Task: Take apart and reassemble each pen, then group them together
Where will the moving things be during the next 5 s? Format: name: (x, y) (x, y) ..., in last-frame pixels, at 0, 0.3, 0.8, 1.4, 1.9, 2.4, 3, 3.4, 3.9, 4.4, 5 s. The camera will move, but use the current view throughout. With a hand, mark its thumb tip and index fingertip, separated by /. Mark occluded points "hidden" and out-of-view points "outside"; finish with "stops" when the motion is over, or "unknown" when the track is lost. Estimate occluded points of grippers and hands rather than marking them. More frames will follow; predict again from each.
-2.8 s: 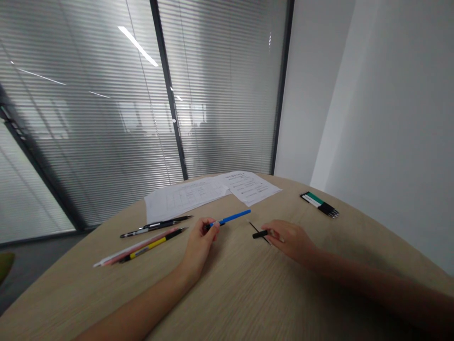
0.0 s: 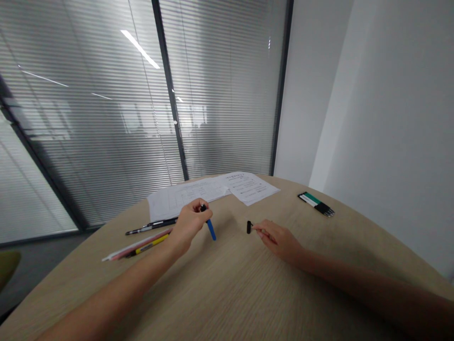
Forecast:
blue pen barrel: (209, 224) (213, 228) (212, 210) (258, 231) (259, 296) (251, 290) (237, 252) (239, 252) (238, 251) (240, 254) (240, 263)
small white plastic pen part: hidden (216, 246) (215, 241) (215, 241) (215, 241) (213, 239) (269, 234) (270, 239) (269, 240) (272, 244) hidden
left hand: (211, 214)/(209, 213) (216, 220)/(214, 219) (208, 201)/(201, 201) (246, 240)/(249, 239) (246, 300)/(248, 301) (240, 303)/(239, 298) (234, 260)/(231, 259) (228, 261)/(232, 259) (228, 260)/(232, 258) (230, 263)/(234, 261) (232, 270)/(240, 269)
right hand: (261, 234)/(253, 231) (261, 235)/(253, 232) (261, 235)/(253, 232) (272, 213)/(267, 219) (255, 239)/(253, 239) (217, 243)/(212, 241) (270, 240)/(263, 241) (274, 242)/(273, 244) (275, 241)/(272, 244) (274, 247)/(270, 250) (274, 254)/(265, 254)

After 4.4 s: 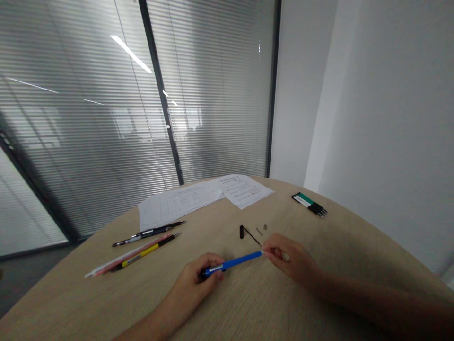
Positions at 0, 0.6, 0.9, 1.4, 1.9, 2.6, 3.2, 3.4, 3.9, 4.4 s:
blue pen barrel: (232, 262) (233, 272) (222, 253) (214, 257) (207, 253) (212, 254) (210, 248) (210, 248) (213, 250) (220, 259)
thin black ink refill: (253, 237) (253, 237) (253, 237) (252, 239) (257, 242) (264, 236) (255, 247) (256, 247) (253, 247) (251, 253)
left hand: (221, 273)/(226, 270) (224, 281)/(232, 279) (219, 268)/(220, 273) (216, 268)/(219, 270) (200, 258)/(206, 254) (203, 259)/(209, 256) (199, 255)/(204, 252) (200, 254)/(205, 251) (199, 256)/(206, 253) (205, 264)/(213, 261)
right hand: (267, 253)/(263, 256) (268, 261)/(259, 261) (270, 250)/(260, 248) (264, 257)/(255, 254) (278, 256)/(271, 259) (281, 244)/(268, 235) (273, 252)/(261, 250) (272, 251)/(261, 251) (273, 250)/(259, 248) (268, 251)/(256, 248)

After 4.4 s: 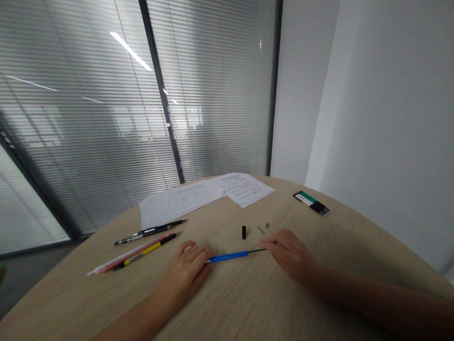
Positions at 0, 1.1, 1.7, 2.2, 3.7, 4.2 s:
blue pen barrel: (222, 258) (214, 250) (218, 255) (217, 256) (220, 259) (231, 271)
thin black ink refill: (254, 251) (239, 237) (245, 246) (245, 250) (248, 254) hidden
small metal spring: (261, 229) (261, 231) (262, 241) (259, 242) (254, 253) (259, 261)
left hand: (207, 262)/(215, 259) (206, 258)/(208, 257) (208, 261)/(211, 262) (208, 261)/(212, 260) (210, 262)/(215, 260) (216, 274)/(224, 272)
right hand: (270, 249)/(258, 246) (270, 249)/(260, 240) (271, 247)/(266, 247) (266, 244)/(265, 248) (263, 252)/(262, 255) (264, 261)/(261, 262)

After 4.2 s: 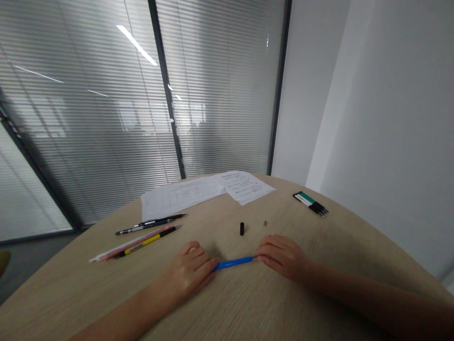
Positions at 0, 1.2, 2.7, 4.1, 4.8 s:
blue pen barrel: (227, 264) (217, 250) (226, 270) (221, 259) (222, 260)
black rubber pen grip: (242, 228) (245, 228) (245, 264) (238, 251) (239, 252)
metal pen tip cone: (265, 223) (265, 223) (265, 223) (257, 239) (255, 246)
left hand: (213, 267)/(220, 266) (207, 258)/(213, 256) (216, 273)/(226, 271) (213, 264)/(219, 260) (214, 265)/(220, 262)
right hand: (260, 256)/(257, 257) (250, 230)/(244, 226) (252, 266)/(253, 265) (256, 242)/(256, 240) (253, 252)/(254, 248)

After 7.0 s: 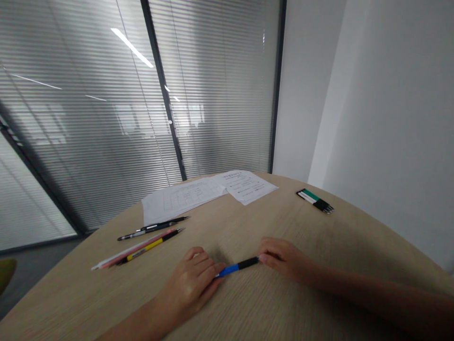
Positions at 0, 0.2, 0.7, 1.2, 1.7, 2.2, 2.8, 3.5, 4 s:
blue pen barrel: (230, 270) (229, 267) (230, 269) (229, 268) (229, 267) (230, 269) (231, 268) (252, 243) (278, 227)
black rubber pen grip: (248, 262) (247, 260) (247, 263) (247, 262) (246, 259) (247, 262) (248, 261) (269, 230) (283, 214)
metal pen tip cone: (260, 259) (260, 255) (259, 259) (259, 258) (259, 256) (260, 257) (261, 257) (279, 222) (288, 202)
right hand: (259, 259)/(265, 267) (260, 259)/(255, 253) (260, 259)/(265, 266) (259, 261)/(260, 262) (260, 263)/(256, 258) (261, 259)/(259, 263) (262, 260)/(259, 260) (278, 223)/(272, 227) (287, 205)/(283, 205)

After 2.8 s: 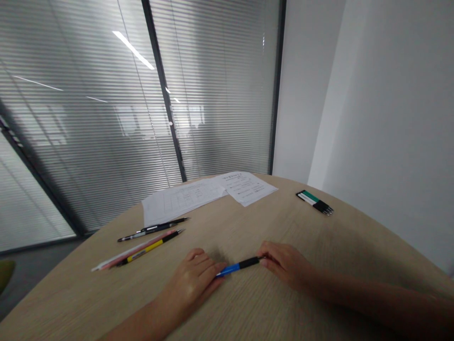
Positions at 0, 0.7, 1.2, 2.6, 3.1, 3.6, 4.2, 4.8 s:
blue pen barrel: (231, 269) (253, 244) (278, 229) (272, 231) (269, 229) (263, 220) (281, 190) (315, 200)
black rubber pen grip: (248, 262) (269, 231) (283, 215) (274, 216) (269, 215) (248, 209) (264, 190) (324, 214)
metal pen tip cone: (261, 259) (280, 223) (288, 204) (276, 205) (269, 204) (239, 204) (255, 190) (331, 225)
left hand: (223, 275)/(229, 270) (222, 274)/(225, 268) (218, 272)/(224, 272) (220, 272)/(222, 277) (220, 277)/(223, 282) stops
right hand: (262, 262)/(259, 261) (278, 224)/(273, 229) (288, 206)/(283, 206) (273, 217)/(270, 215) (267, 228)/(265, 222) (270, 227)/(266, 222) (288, 190)/(289, 189) (305, 188)/(302, 192)

